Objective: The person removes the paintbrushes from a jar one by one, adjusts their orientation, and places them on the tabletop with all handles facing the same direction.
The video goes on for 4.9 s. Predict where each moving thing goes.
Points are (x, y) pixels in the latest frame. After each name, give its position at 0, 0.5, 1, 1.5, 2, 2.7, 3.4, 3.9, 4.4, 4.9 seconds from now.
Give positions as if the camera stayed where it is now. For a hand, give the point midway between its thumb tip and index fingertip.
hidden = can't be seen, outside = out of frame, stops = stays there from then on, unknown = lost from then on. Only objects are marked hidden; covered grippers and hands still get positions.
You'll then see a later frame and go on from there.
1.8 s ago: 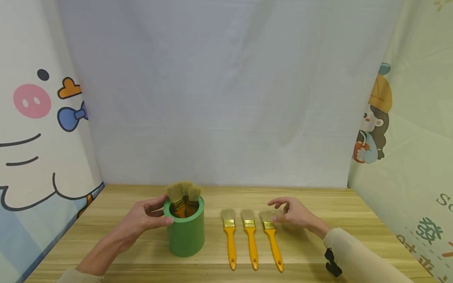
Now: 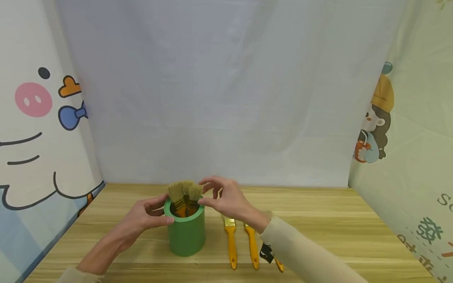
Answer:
narrow yellow-handled paintbrush: (194, 197) (194, 197) (193, 198) (190, 201) (192, 197) (194, 195) (200, 179) (219, 181) (235, 199) (246, 210)
right hand: (198, 191) (194, 188) (192, 189) (190, 194) (190, 186) (191, 181) (203, 154) (221, 154) (233, 171) (244, 182)

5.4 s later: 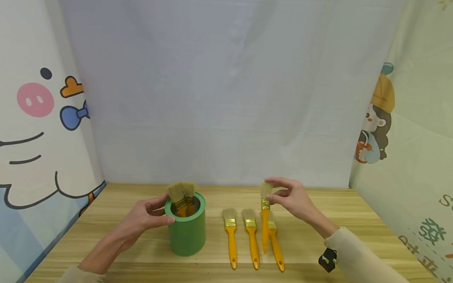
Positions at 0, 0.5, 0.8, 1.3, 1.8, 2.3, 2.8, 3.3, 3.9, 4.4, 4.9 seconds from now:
narrow yellow-handled paintbrush: hidden (291, 228) (292, 234) (289, 232) (291, 236) (291, 236) (294, 248) stops
right hand: (261, 187) (277, 197) (277, 203) (277, 209) (276, 210) (276, 211) (276, 211) (277, 208) (264, 208) (237, 209) (212, 199)

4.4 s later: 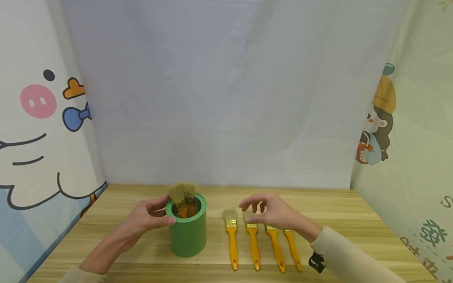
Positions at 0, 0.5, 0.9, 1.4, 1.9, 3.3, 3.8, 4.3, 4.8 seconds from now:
yellow-handled paintbrush: (190, 199) (190, 199) (190, 199) (190, 199) (190, 198) (191, 197) (193, 185) (212, 173) (233, 195)
right hand: (238, 209) (212, 200) (199, 191) (190, 186) (185, 187) (186, 184) (190, 162) (208, 150) (226, 171)

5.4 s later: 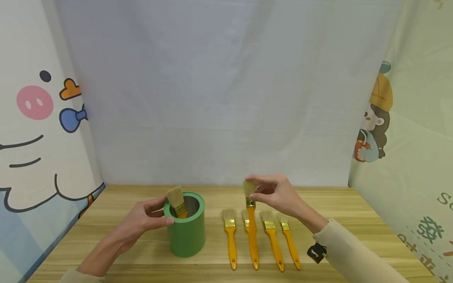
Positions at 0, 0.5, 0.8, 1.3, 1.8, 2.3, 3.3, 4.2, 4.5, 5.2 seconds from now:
yellow-handled paintbrush: (251, 214) (272, 224) (288, 229) (309, 235) (311, 240) (307, 240) (307, 241) (306, 242) (306, 242) (301, 233)
right hand: (244, 186) (262, 193) (276, 197) (295, 203) (296, 210) (292, 210) (290, 213) (291, 214) (292, 214) (283, 206)

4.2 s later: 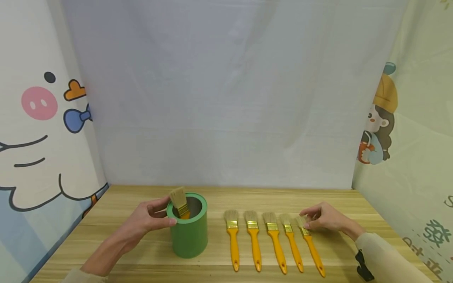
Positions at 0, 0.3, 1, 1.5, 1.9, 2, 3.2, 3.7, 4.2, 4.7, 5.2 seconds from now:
yellow-handled paintbrush: (310, 243) (310, 243) (303, 231) stops
right hand: (294, 216) (295, 216) (286, 208) (250, 207) (224, 203) (217, 201) (184, 197) (178, 197) stops

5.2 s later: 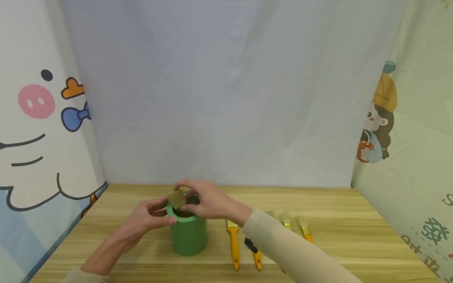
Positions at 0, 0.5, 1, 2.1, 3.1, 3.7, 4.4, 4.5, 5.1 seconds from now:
wide yellow-handled paintbrush: (179, 204) (184, 200) (188, 187) (209, 171) (241, 206) (260, 213) (287, 217) (291, 218) (322, 229)
right hand: (178, 196) (182, 190) (186, 169) (208, 149) (237, 180) (254, 186) (280, 188) (283, 189) (307, 198)

